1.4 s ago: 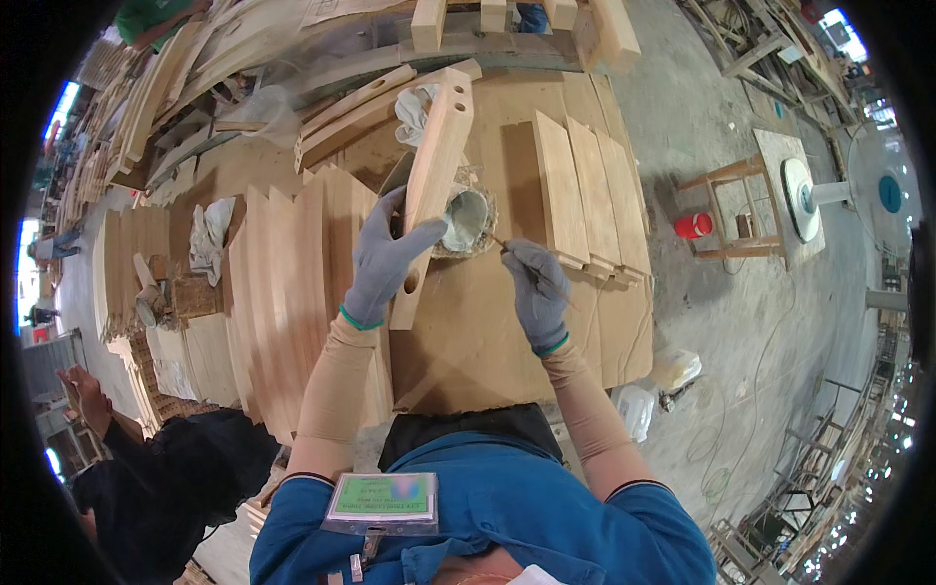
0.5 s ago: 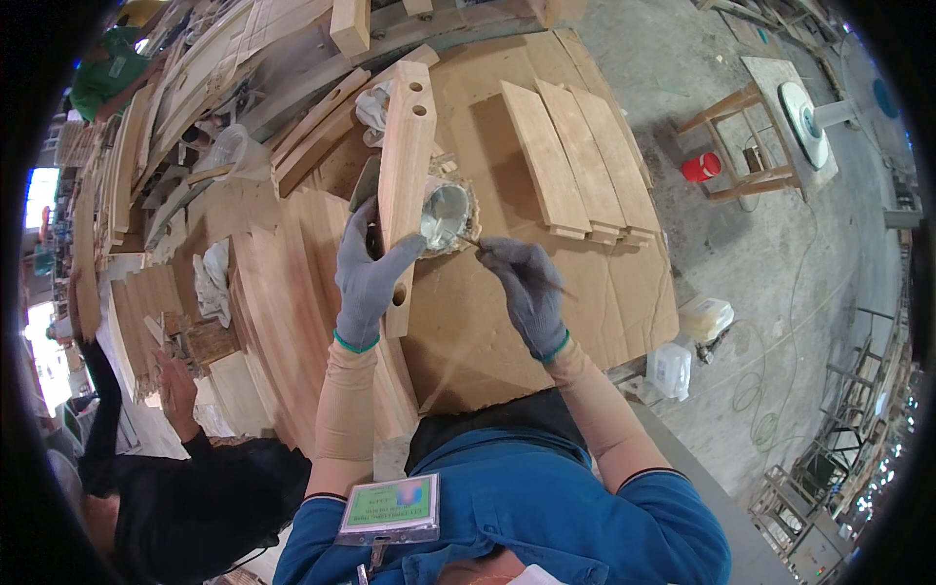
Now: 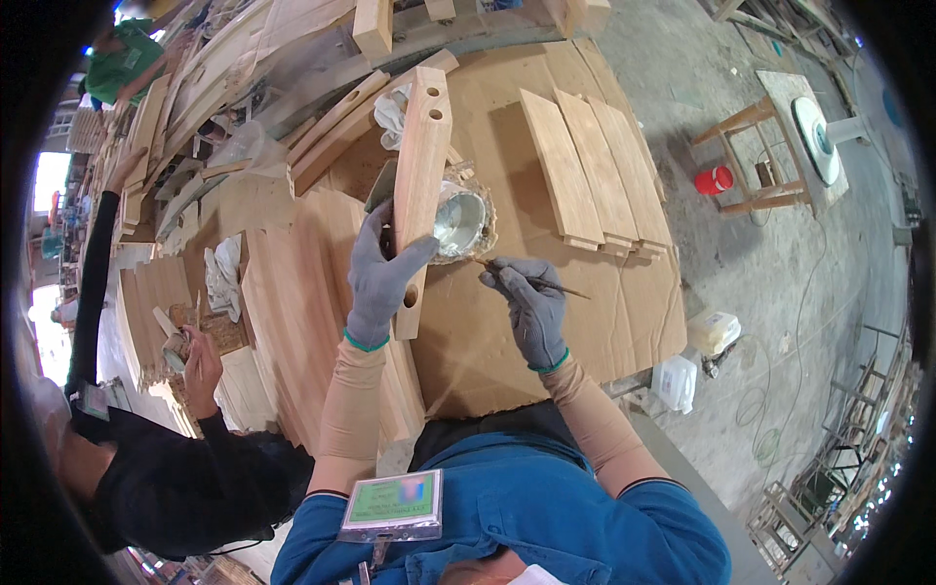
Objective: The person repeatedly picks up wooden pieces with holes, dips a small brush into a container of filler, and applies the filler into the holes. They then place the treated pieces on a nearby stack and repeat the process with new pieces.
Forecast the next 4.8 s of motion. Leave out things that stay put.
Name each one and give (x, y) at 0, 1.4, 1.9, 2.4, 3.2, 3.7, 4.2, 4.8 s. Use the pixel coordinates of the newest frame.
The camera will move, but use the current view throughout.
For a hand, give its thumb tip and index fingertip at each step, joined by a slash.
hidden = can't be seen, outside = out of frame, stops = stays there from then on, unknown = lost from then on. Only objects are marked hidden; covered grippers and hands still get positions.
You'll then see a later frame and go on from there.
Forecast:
small thin brush: (526, 276) (629, 336) (626, 356) (604, 395) (586, 347) (646, 242) (601, 221) (665, 330)
short wooden piece with holes and slot: (418, 197) (436, 414) (438, 415) (439, 404) (434, 414) (438, 408) (441, 408) (435, 417)
left hand: (429, 242)/(403, 205) (452, 493)/(422, 401) (451, 490)/(421, 400) (453, 481)/(420, 395) (457, 483)/(425, 402) (460, 480)/(430, 403) (461, 483)/(432, 403) (445, 495)/(434, 403)
right hand: (511, 275)/(511, 266) (620, 330)/(629, 331) (605, 364)/(620, 375) (585, 406)/(612, 403) (435, 428)/(505, 390) (499, 293)/(588, 278) (478, 327)/(541, 307) (634, 322)/(659, 325)

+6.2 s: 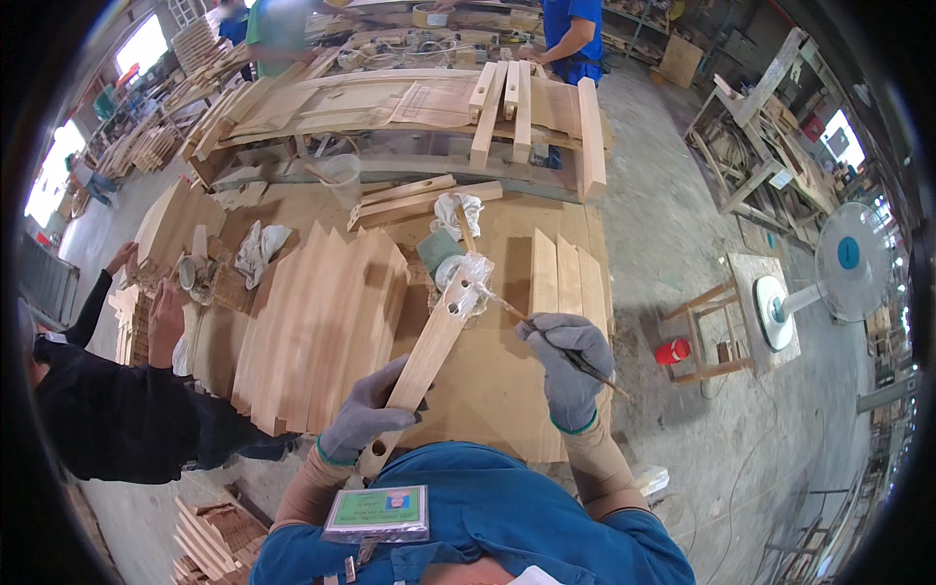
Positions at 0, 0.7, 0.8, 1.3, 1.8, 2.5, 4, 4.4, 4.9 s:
small thin brush: (553, 341) (554, 343) (543, 339) (549, 341) (548, 340) (561, 321) (591, 148) (591, 102) (592, 131)
short wooden piece with holes and slot: (424, 366) (428, 361) (428, 361) (422, 361) (418, 357) (432, 354) (573, 129) (582, 104) (582, 109)
left hand: (412, 421)/(422, 361) (405, 427)/(417, 364) (406, 427)/(418, 364) (402, 423)/(417, 363) (399, 423)/(416, 363) (404, 425)/(421, 359) (457, 230)/(457, 203) (379, 256)/(378, 242) (386, 276)/(383, 262)
right hand: (534, 339)/(552, 342) (534, 340)/(555, 346) (527, 338)/(547, 344) (526, 342)/(550, 344) (534, 338)/(557, 345) (544, 318)/(560, 319) (567, 155)/(589, 130) (581, 109)/(584, 99) (564, 140)/(575, 116)

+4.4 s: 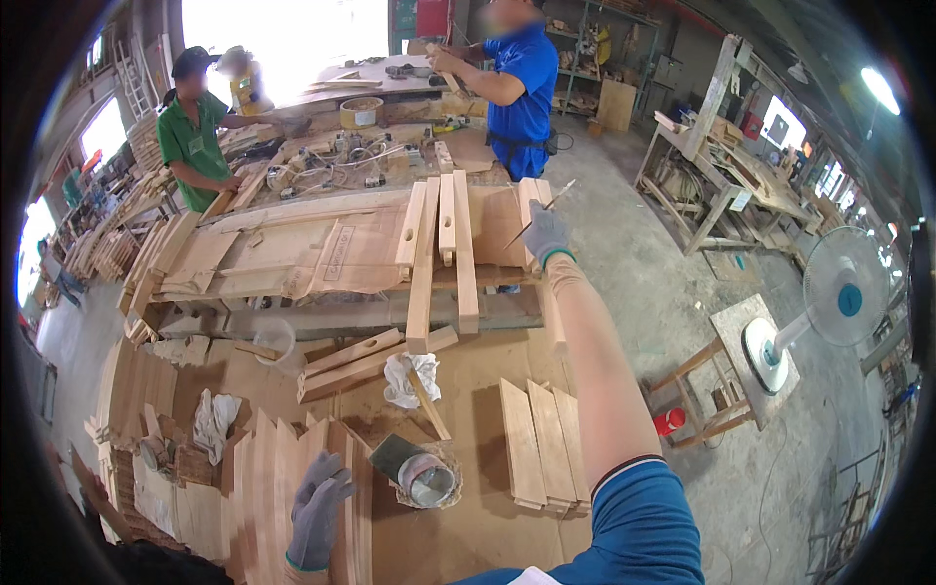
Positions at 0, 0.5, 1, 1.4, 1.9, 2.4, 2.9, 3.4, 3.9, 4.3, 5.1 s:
small thin brush: (541, 214) (551, 279) (566, 500) (556, 555) (523, 573) (521, 575) (514, 574) (522, 578) (532, 554) (486, 487) (485, 486)
long wooden piece with two holes: hidden hidden (329, 500) (329, 500) (329, 500) (329, 500) (328, 499) (350, 530) (314, 534) (379, 454) (403, 456)
left hand: (328, 483)/(324, 455) (342, 502)/(335, 476) (346, 572)/(331, 545) outside outside outside (338, 559)/(307, 542) (327, 579)/(345, 564) (282, 553)/(308, 526) (380, 478)/(386, 463) (416, 497)/(404, 473)
right hand: (531, 226)/(533, 210) (517, 299)/(527, 262) (534, 516)/(543, 490) (536, 555)/(540, 533) (503, 574)/(503, 552) (502, 578)/(502, 558) (492, 578)/(491, 557) (501, 579)/(503, 559) (536, 560)/(523, 541) (460, 486)/(466, 481) (464, 485)/(466, 485)

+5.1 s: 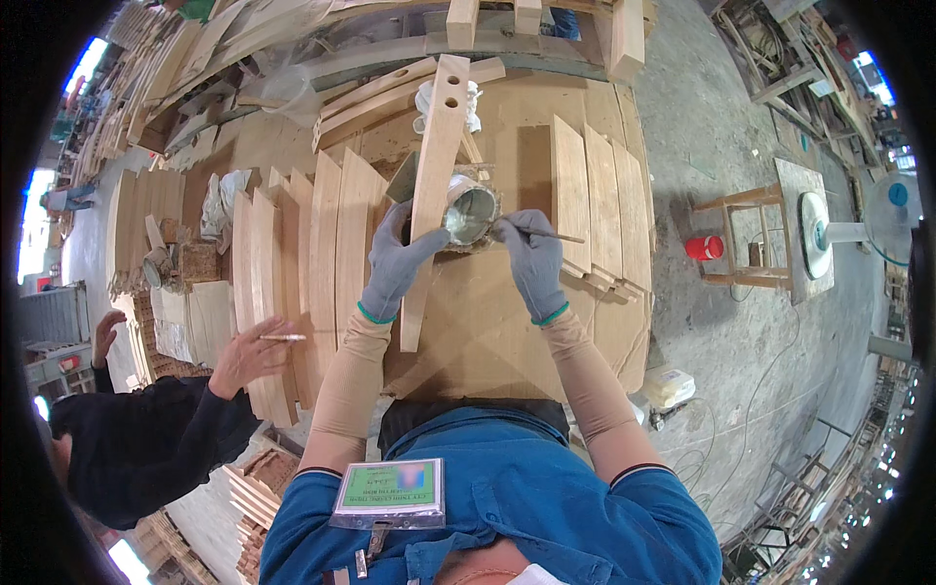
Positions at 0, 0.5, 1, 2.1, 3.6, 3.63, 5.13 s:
small thin brush: (529, 230) (525, 251) (517, 254) (612, 303) (586, 396) (586, 396) (642, 205)
long wooden piece with two holes: (431, 202) (433, 201) (427, 197) (384, 379) (413, 437) (414, 436) (424, 425)
left hand: (442, 235)/(431, 207) (445, 238)/(431, 205) (439, 237)/(426, 203) (391, 412)/(397, 360) (418, 462)/(415, 386) stops
right hand: (503, 224)/(506, 226) (494, 249)/(498, 245) (503, 251)/(505, 244) (626, 283)/(621, 299) (550, 394)/(574, 398) (553, 392)/(575, 394) (527, 273)/(569, 280)

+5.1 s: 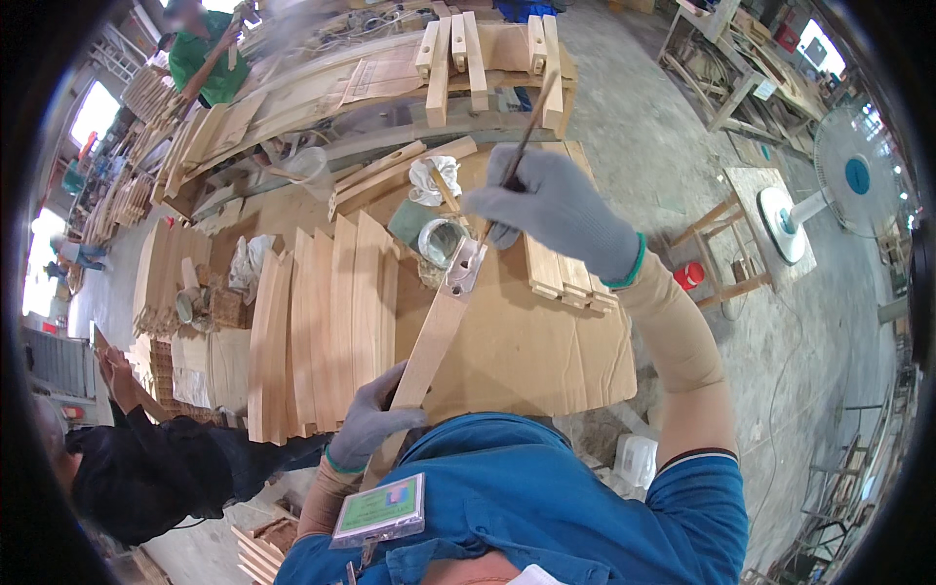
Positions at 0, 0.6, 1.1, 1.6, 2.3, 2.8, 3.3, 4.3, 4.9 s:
small thin brush: (516, 158) (516, 188) (565, 261) (555, 296) (564, 267) (559, 275) (551, 269) (535, 296) (582, 270)
long wooden piece with two holes: (424, 361) (423, 355) (419, 347) (423, 346) (415, 348) (415, 347) (416, 336) (435, 287) (457, 276)
left hand: (426, 421)/(422, 368) (417, 418)/(420, 369) (417, 417)/(424, 368) (422, 415)/(421, 359) (411, 421)/(418, 373) (411, 420)/(418, 368) (409, 415)/(420, 365) (448, 344)/(439, 292) (474, 320)/(448, 268)
right hand: (468, 202)/(494, 208) (487, 219)/(500, 216) (540, 246)/(550, 252) (509, 291)/(533, 288) (524, 273)/(548, 269) (515, 265)/(539, 267) (511, 258)/(525, 267) (519, 289)/(521, 253) (578, 269)/(575, 246)

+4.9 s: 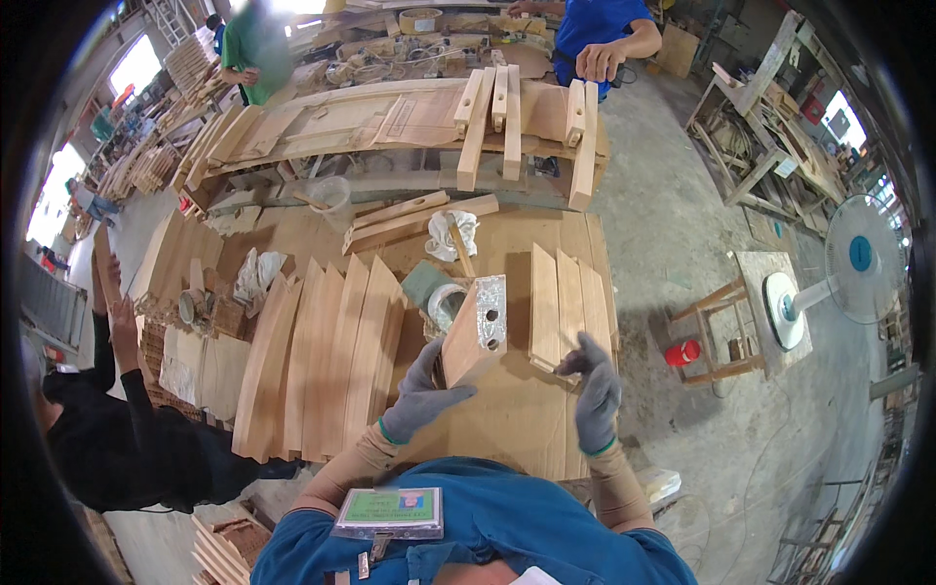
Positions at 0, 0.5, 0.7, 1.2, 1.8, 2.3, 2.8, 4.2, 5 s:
small thin brush: (582, 366) (521, 325) (501, 334) (489, 350) (504, 315) (526, 327) (507, 427) (480, 103) (585, 105)
long wooden piece with two holes: (462, 348) (368, 370) (369, 395) (375, 402) (400, 411) (396, 405) (432, 235) (347, 219) (415, 163)
pair of long and short wooden pieces: (472, 123) (472, 123) (472, 123) (472, 123) (472, 123) (472, 123) (472, 123) (471, 119) (549, 115)
left hand: (472, 392)/(455, 339) (372, 411)/(374, 374) (368, 427)/(372, 399) (377, 433)/(378, 405) (398, 449)/(393, 410) (392, 441)/(393, 402) (433, 196)/(448, 199) (353, 284)/(349, 250) (409, 185)/(421, 189)
right hand: (579, 364)/(580, 341) (497, 326)/(500, 321) (480, 331)/(485, 330) (477, 339)/(480, 340) (459, 328)/(477, 330) (526, 343)/(528, 340) (471, 413)/(484, 368) (460, 114)/(480, 105) (556, 112)/(576, 108)

